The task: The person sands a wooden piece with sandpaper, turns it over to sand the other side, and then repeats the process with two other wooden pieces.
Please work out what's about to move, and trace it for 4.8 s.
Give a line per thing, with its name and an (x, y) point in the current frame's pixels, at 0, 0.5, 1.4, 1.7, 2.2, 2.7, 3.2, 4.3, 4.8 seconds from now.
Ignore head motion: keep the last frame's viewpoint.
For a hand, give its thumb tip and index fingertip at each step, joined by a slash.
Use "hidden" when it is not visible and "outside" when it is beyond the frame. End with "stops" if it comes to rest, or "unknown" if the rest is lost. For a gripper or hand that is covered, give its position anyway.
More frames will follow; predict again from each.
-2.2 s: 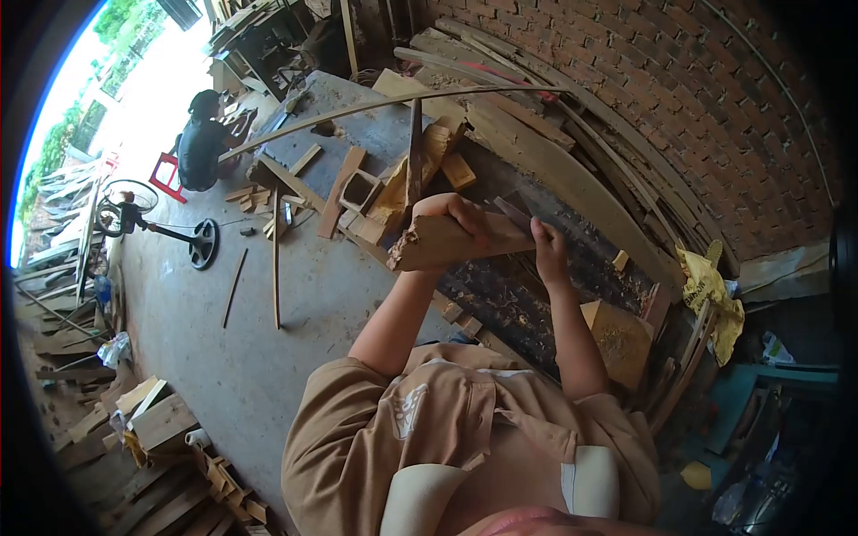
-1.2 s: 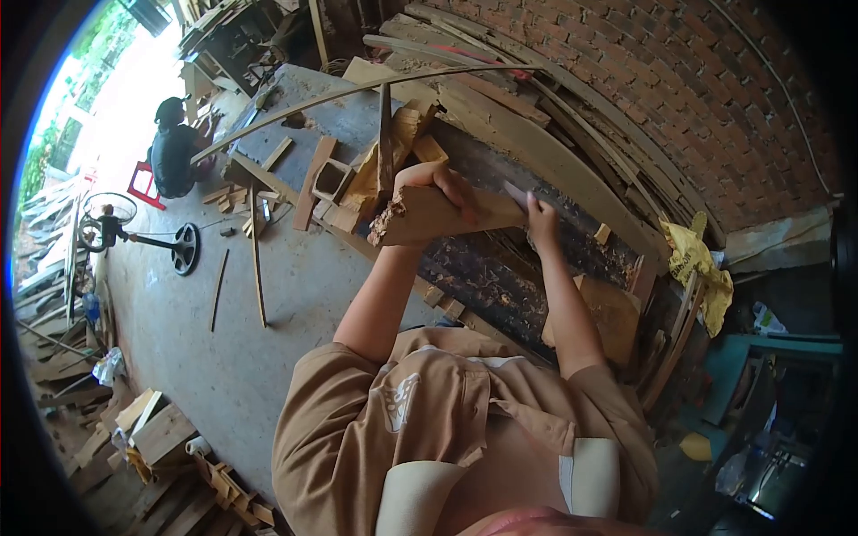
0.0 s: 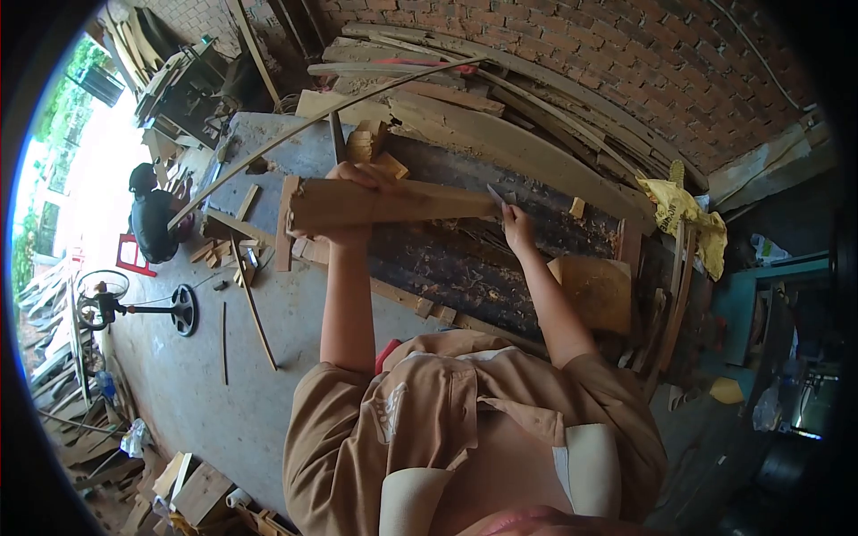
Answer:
long curved pale wooden piece with a broken end: (391, 202) (385, 187) (411, 220) (407, 219) (408, 231) (420, 231) (423, 233) (453, 198) (505, 157)
hatchet with a wide dark blade: (497, 200) (491, 209) (456, 177) (488, 185) (472, 184) (455, 184) (457, 191) (562, 244) (632, 352)
left hand: (300, 224)/(370, 188) (251, 205)/(299, 153) (318, 241)/(377, 220) (306, 255)/(348, 233) (318, 262)/(365, 240) (343, 253)/(383, 240) (348, 256)/(388, 242) (357, 196)/(394, 184) (501, 96)/(547, 112)
right hand: (505, 203)/(503, 208) (496, 211)/(496, 219) (470, 193)/(459, 189) (493, 188)/(487, 189) (485, 185)/(477, 186) (480, 197)/(470, 198) (477, 217)/(465, 208) (587, 246)/(568, 239) (646, 365)/(639, 354)

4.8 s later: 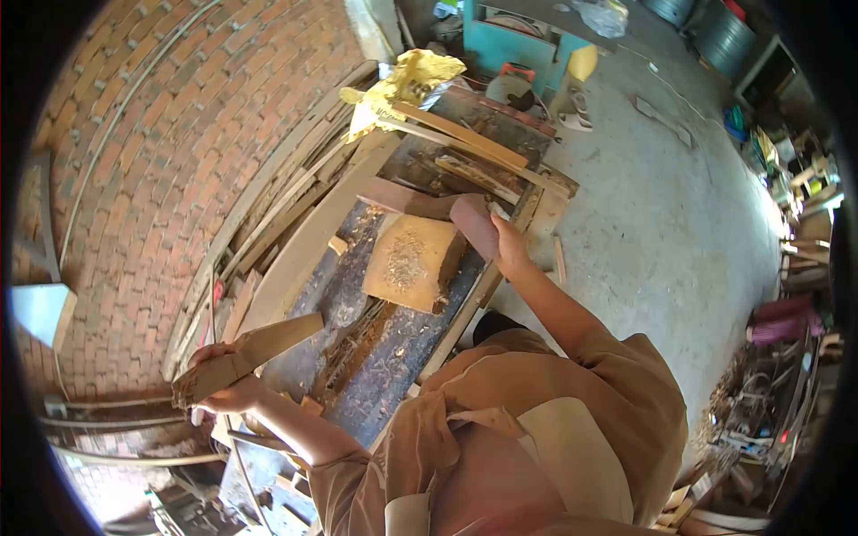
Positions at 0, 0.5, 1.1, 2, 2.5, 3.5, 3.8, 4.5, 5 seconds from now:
long curved pale wooden piece with a broken end: (255, 350) (411, 150) (492, 154) (467, 145) (458, 148) stops
hatchet with a wide dark blade: (476, 226) (551, 204) (587, 201) (564, 151) (434, 183) (359, 286) (359, 297) (356, 301) (354, 304)
left hand: (187, 396)/(201, 348) (470, 118)/(451, 120) (569, 201)/(552, 185) (528, 193)/(518, 173) (387, 246)/(375, 245) (306, 437)/(292, 458) (309, 443)/(295, 457) (345, 515)/(361, 512) (341, 517)/(341, 511)
right hand: (493, 211)/(481, 216) (567, 197)/(555, 200) (602, 196)/(591, 199) (571, 155)/(566, 152) (451, 185)/(439, 181) (370, 286)/(363, 281) (370, 297)/(362, 293) unknown

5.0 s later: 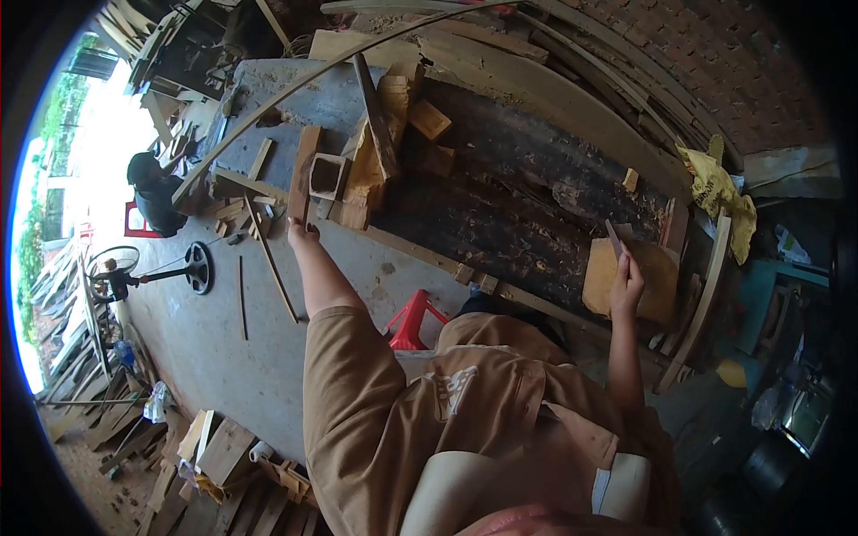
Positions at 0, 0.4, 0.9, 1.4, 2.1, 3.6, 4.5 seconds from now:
hatchet with a wide dark blade: (618, 240) (624, 241) (696, 288) (709, 287) (694, 263) (728, 290) (706, 274)
short reddish-brown wooden plank: (303, 174) (283, 159) (596, 162) (718, 312) (733, 322) (725, 324) (720, 313)
left hand: (288, 218)/(293, 215) (243, 181)/(245, 186) (482, 160)/(453, 133) (685, 296)/(685, 282) (704, 315)/(712, 299) (705, 321)/(712, 302) (697, 307)/(700, 288)
right hand: (623, 255)/(621, 245) (631, 257)/(629, 246) (703, 298)/(697, 291) (714, 298)/(706, 283) (701, 275)/(689, 276) (727, 317)/(718, 305) (708, 297)/(700, 288)

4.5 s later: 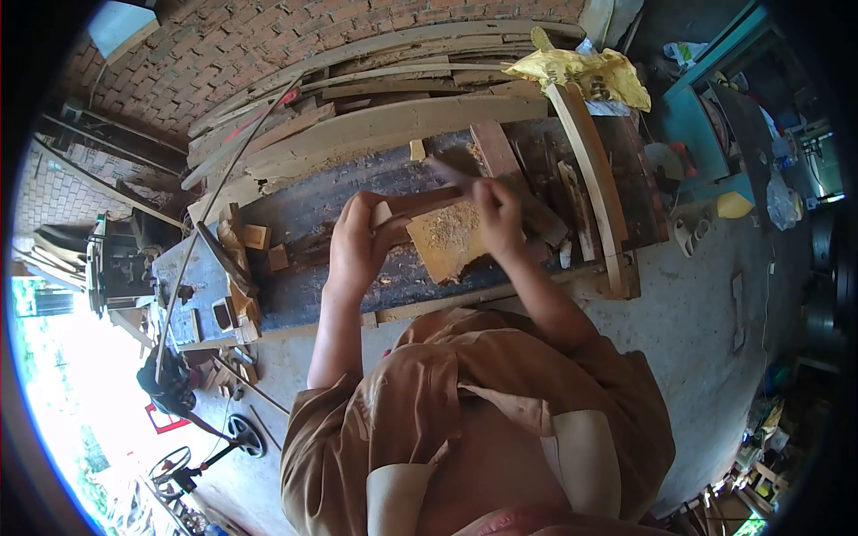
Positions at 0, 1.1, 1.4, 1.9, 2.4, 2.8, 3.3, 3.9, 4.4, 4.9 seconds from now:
hatchet with a wide dark blade: (453, 172) (457, 166) (479, 172) (482, 172) (478, 169) (448, 169) (466, 163) (465, 165) (470, 173) (455, 154)
short reddish-brown wooden plank: (424, 204) (436, 198) (439, 198) (441, 198) (436, 195) (441, 199) (437, 184) (437, 188) (450, 193) (435, 177)
left hand: (408, 223)/(386, 206) (418, 214)/(396, 199) (418, 215)/(395, 199) (417, 215)/(396, 199) (413, 213)/(389, 198) (431, 216)/(408, 200) (415, 199)/(393, 183) (423, 204)/(403, 185) (439, 206)/(421, 185) (424, 183)/(397, 167)
right hand: (477, 187)/(469, 187) (485, 166)/(478, 170) (491, 174)/(487, 171) (493, 176)/(493, 177) (489, 173)/(493, 173) (474, 169)/(468, 168) (483, 171)/(487, 169) (479, 161)/(479, 170) (487, 168)/(487, 174) (478, 154)/(479, 165)

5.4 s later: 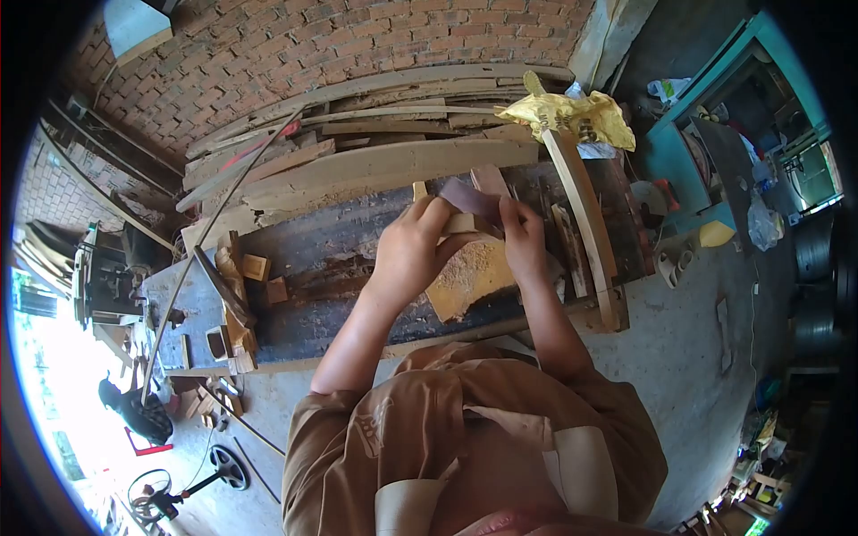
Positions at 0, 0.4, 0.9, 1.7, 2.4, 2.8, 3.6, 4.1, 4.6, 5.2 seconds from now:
hatchet with a wide dark blade: (471, 200) (486, 220) (496, 212) (458, 204) (417, 222) (415, 221) (448, 200) (455, 199) (446, 203) (471, 203)
short reddish-brown wooden plank: (476, 225) (474, 250) (450, 231) (421, 237) (442, 242) (439, 246) (434, 246) (439, 242) (434, 246) (441, 250)
left hand: (470, 240)/(450, 219) (467, 265)/(450, 244) (423, 233)/(398, 227) (399, 242)/(389, 236) (415, 262)/(402, 249) (424, 263)/(406, 247) (418, 264)/(402, 252) (423, 255)/(406, 241) (426, 258)/(405, 244) (420, 271)/(400, 254)
right hand: (499, 201)/(492, 207) (501, 221)/(500, 225) (507, 215)/(508, 229) (464, 219)/(462, 206) (442, 247)/(433, 239) (449, 250)/(443, 238) (469, 200)/(468, 214) (475, 214)/(472, 216) (464, 228)/(462, 224) (485, 218)/(485, 216)

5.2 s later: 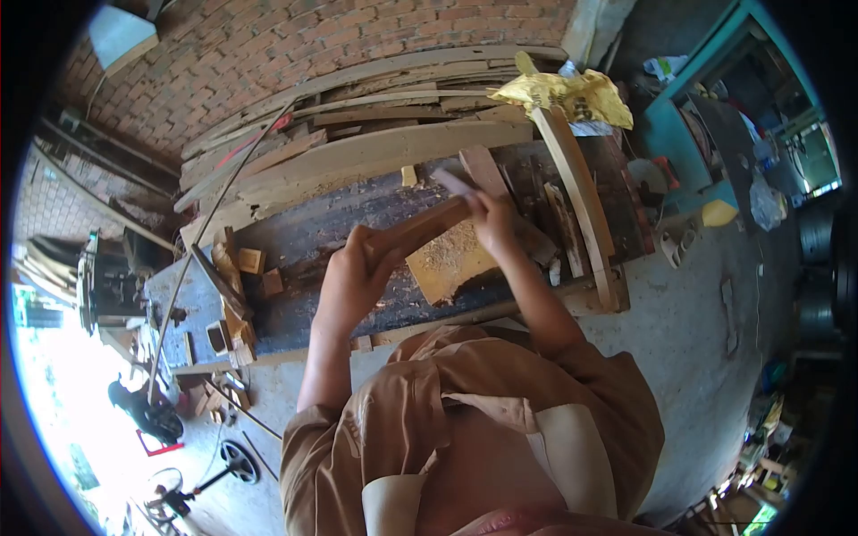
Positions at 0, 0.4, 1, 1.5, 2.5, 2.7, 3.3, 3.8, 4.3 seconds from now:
hatchet with a wide dark blade: (454, 184) (531, 195) (558, 195) (560, 210) hidden hidden hidden hidden hidden
short reddish-brown wooden plank: (417, 232) (414, 235) (415, 224) (404, 233) (242, 313) (212, 321) (196, 334) (210, 328) (212, 323)
wooden block hand plane: (534, 239) (534, 239) (534, 239) (534, 239) (513, 221) (508, 206) (336, 225) (296, 275) (308, 304)
left hand: (396, 254)/(376, 238) (372, 264)/(362, 247) (356, 248)/(348, 222) (348, 253)/(343, 246) (217, 353)/(228, 353) (205, 380)/(213, 374) (194, 369)/(198, 360) (212, 358)/(225, 362) (222, 357)/(229, 370)
right hand: (469, 199)/(470, 197) (538, 202)/(539, 202) (560, 210)/(562, 206) (543, 226)/(555, 220) (526, 248)/(531, 206) (519, 234)/(530, 197) (391, 254)/(379, 203) (344, 297)/(327, 252) (351, 315)/(322, 284)

